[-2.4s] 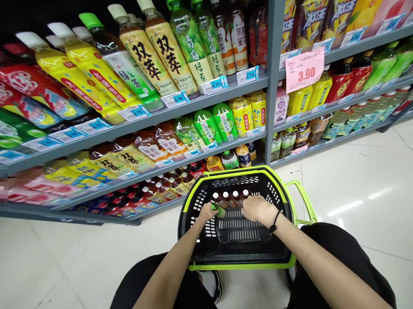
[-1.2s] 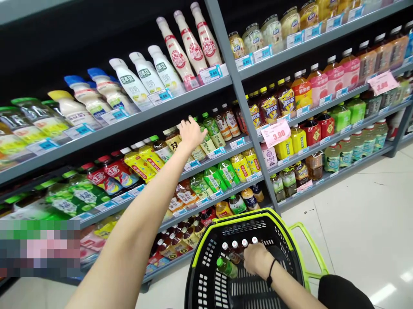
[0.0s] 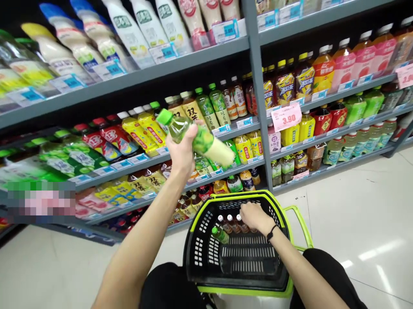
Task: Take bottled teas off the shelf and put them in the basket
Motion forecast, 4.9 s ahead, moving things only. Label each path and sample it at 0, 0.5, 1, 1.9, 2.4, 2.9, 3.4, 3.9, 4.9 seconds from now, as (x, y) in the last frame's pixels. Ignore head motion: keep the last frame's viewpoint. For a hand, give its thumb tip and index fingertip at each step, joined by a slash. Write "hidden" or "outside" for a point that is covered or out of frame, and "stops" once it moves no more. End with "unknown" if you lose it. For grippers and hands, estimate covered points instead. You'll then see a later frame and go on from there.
green plum tea bottle with green cap: (199, 139) (219, 212) (218, 219) (224, 225) (223, 223) (212, 206) (209, 207) (208, 212) (215, 210)
left hand: (198, 127)/(194, 125) (204, 201)/(206, 193) (201, 221)/(195, 200) (209, 224)/(205, 207) (205, 217)/(204, 200) (189, 198)/(192, 195) (173, 198)/(186, 195) (174, 200)/(186, 198) (192, 198)/(196, 201)
right hand: (242, 212)/(243, 215) (224, 216)/(211, 228) (217, 217)/(207, 227) (217, 224)/(217, 263) (220, 223)/(210, 257) (218, 209)/(204, 231) (211, 228)/(215, 203) (220, 225)/(204, 218) (222, 209)/(214, 250)

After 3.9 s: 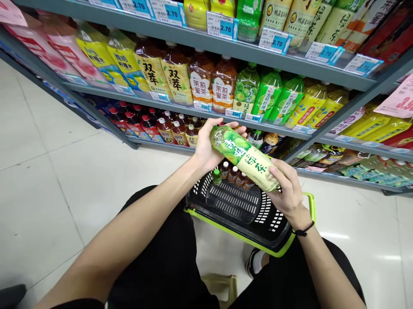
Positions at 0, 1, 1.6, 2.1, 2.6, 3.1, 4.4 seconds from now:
green plum tea bottle with green cap: (245, 157) (247, 160) (239, 154) (240, 155) (244, 152) (243, 155) (232, 155)
left hand: (223, 117)/(237, 125) (232, 130)/(234, 136) (222, 118)/(227, 121) (225, 126)/(230, 127) (227, 119)/(232, 121) (226, 120)/(235, 123) (205, 106)/(237, 117)
right hand: (264, 182)/(272, 168) (274, 165)/(260, 206) (258, 172)/(256, 167) (268, 184)/(258, 178) (258, 175)/(266, 158) (264, 170)/(248, 181) (249, 178)/(246, 177)

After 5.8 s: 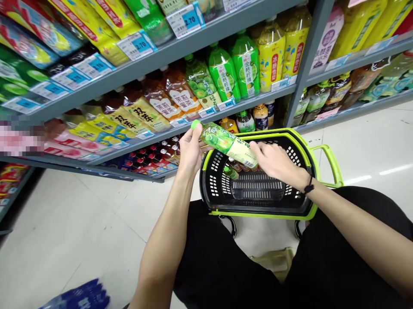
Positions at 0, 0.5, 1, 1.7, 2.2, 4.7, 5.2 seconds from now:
green plum tea bottle with green cap: (226, 144) (247, 170) (242, 170) (243, 174) (243, 173) (245, 167) hidden
left hand: (200, 122)/(204, 129) (247, 163)/(243, 162) (239, 169)/(236, 166) (239, 173)/(235, 168) (239, 172)/(237, 168) unknown
right hand: (250, 144)/(255, 155) (267, 173)/(270, 171) (274, 169)/(273, 167) (277, 176)/(276, 174) (281, 178)/(283, 175) (263, 170)/(264, 168) (254, 164)/(251, 161)

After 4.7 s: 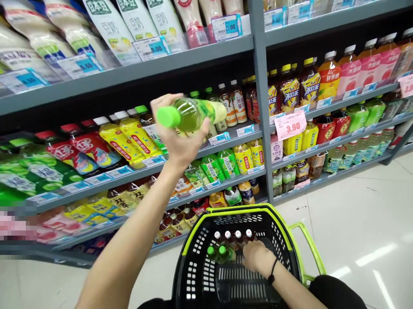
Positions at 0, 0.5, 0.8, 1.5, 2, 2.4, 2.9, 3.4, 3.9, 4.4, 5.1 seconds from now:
green plum tea bottle with green cap: (194, 114) (192, 251) (195, 248) (202, 238) (204, 240) stops
left hand: (207, 118)/(184, 99) (191, 224)/(193, 217) (194, 243)/(188, 228) (194, 235)/(192, 211) (203, 237)/(196, 211) (200, 238)/(194, 214) (203, 238)/(195, 215) stops
right hand: (244, 260)/(247, 256) (234, 253)/(232, 246) (210, 283)/(200, 259) (200, 260)/(210, 249) (202, 256)/(208, 243) (200, 260)/(209, 247) (201, 262)/(209, 250) stops

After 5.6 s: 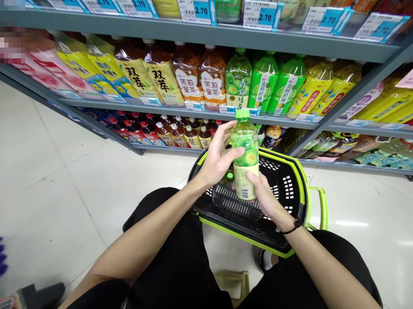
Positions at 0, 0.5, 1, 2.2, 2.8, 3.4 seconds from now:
green plum tea bottle with green cap: (245, 156) (256, 160) (250, 157) (249, 148) (241, 149) (241, 161)
left hand: (245, 151)/(239, 124) (245, 143)/(241, 126) (244, 142)/(239, 127) (198, 121)/(241, 122) (203, 120)/(236, 114) (240, 137)/(243, 126)
right hand: (245, 171)/(235, 171) (271, 162)/(240, 187) (263, 169)/(233, 179) (260, 171)/(274, 153) (258, 181)/(251, 176) (245, 186)/(238, 181)

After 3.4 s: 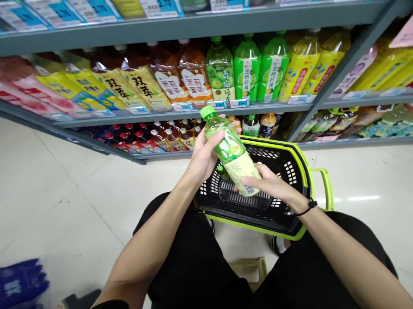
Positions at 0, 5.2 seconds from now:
left hand: (224, 129)/(229, 117) (238, 124)/(229, 118)

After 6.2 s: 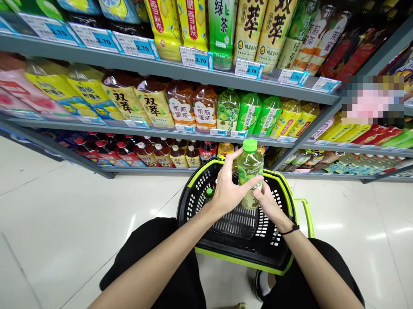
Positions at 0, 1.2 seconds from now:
green plum tea bottle with green cap: (250, 174) (245, 183)
left hand: (260, 180)/(244, 151) (259, 179)/(244, 161)
right hand: (251, 191)/(245, 178) (253, 194)/(236, 196)

